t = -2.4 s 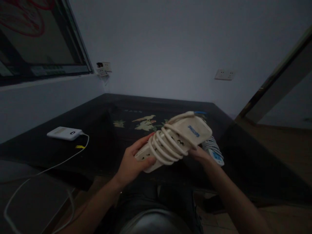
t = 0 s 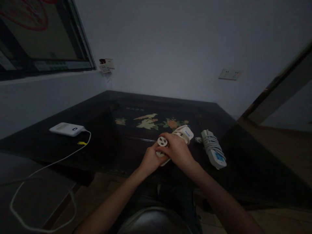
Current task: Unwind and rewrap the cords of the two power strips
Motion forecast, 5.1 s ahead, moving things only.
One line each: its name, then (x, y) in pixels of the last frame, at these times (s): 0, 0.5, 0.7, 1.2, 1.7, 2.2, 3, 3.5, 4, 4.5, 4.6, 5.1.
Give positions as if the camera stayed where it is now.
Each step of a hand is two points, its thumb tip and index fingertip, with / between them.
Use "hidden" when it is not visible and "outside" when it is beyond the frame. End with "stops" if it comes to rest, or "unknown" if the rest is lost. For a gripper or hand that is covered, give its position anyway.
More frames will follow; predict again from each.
cream Philips power strip with cord: (175, 140) (179, 145) (179, 145) (181, 148) (187, 142) (189, 140) (186, 139) (184, 140) (189, 140) (193, 139) stops
left hand: (170, 155)/(167, 144) (172, 160)/(169, 149) (172, 159)/(168, 149) (176, 160)/(172, 151) (188, 155)/(184, 142) (188, 155)/(183, 144) (180, 145)/(181, 140) (179, 144)/(181, 141) (186, 150)/(189, 146) (188, 149)/(193, 146) (189, 150)/(194, 145) (190, 150)/(196, 141)
right hand: (158, 147)/(159, 139) (164, 151)/(161, 144) (163, 149)/(160, 142) (169, 149)/(165, 142) (183, 141)/(179, 135) (185, 141)/(181, 133) (183, 148)/(178, 138) (185, 149)/(191, 139) (193, 147)/(194, 138) (197, 147)/(198, 137) (200, 147)/(198, 137) (197, 147)/(199, 138)

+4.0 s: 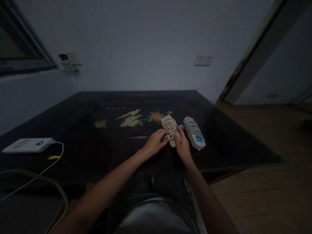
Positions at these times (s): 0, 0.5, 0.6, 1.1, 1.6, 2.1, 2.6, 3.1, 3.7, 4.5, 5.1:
cream Philips power strip with cord: (171, 129) (175, 128) (174, 128) (173, 127) (174, 127) (174, 129) (172, 129) (170, 128) (173, 128) (178, 131) (177, 131)
left hand: (169, 139)/(171, 135) (171, 138)/(175, 134) (171, 139)/(175, 134) (173, 139)/(176, 129) (173, 137)/(175, 135) (171, 139)/(174, 138) (168, 139)/(173, 135) (171, 138)/(173, 128) (175, 136)/(175, 129) (179, 142)/(180, 129) (179, 140)/(180, 124)
right hand: (176, 135)/(176, 127) (179, 134)/(179, 125) (181, 134)/(179, 125) (179, 134)/(181, 126) (180, 135)/(179, 127) (180, 136)/(180, 128) (180, 135)/(180, 128) (179, 135)/(178, 128) (176, 141)/(179, 130) (181, 144)/(184, 132) (181, 143)/(184, 133)

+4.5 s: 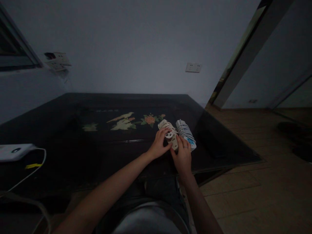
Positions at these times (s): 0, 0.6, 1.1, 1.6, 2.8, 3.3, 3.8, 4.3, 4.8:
cream Philips power strip with cord: (170, 134) (169, 134) (169, 134) (166, 135) (166, 135) (165, 139) (168, 136) (173, 138) (168, 143)
left hand: (171, 144)/(172, 131) (172, 142)/(173, 127) (171, 141)/(169, 125) (136, 121)/(140, 123) (144, 131)/(147, 123) (153, 133)/(161, 130) (153, 134)/(160, 129) (156, 142)/(161, 138) (155, 146)/(161, 141)
right hand: (173, 146)/(176, 135) (173, 146)/(176, 135) (175, 147)/(179, 139) (130, 126)/(132, 137) (147, 131)/(147, 136) (169, 124)/(170, 118) (182, 116)/(184, 108) (173, 115)/(173, 108) (172, 116)/(174, 98)

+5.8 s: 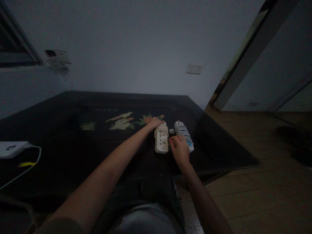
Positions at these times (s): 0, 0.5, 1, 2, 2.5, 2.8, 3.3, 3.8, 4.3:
left hand: (164, 122)/(161, 123) (166, 123)/(164, 124) (165, 121)/(164, 120) (163, 124)/(165, 121) (165, 125)/(167, 124) (166, 127)/(169, 127) (167, 127)/(169, 126) (161, 121)/(164, 120) (142, 124)/(143, 128)
right hand: (172, 140)/(170, 141) (174, 151)/(169, 143) (171, 143)/(168, 139) (171, 153)/(165, 145) (164, 151)/(162, 140) (160, 148)/(159, 139) (162, 146)/(161, 137) (175, 142)/(171, 141) (128, 154)/(132, 161)

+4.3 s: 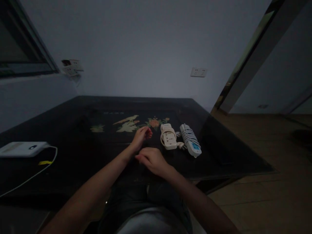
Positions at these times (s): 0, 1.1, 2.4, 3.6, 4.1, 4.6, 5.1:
left hand: (149, 127)/(150, 131) (150, 133)/(150, 137) stops
right hand: (136, 156)/(141, 163) (130, 150)/(136, 158) (130, 151)/(136, 159) stops

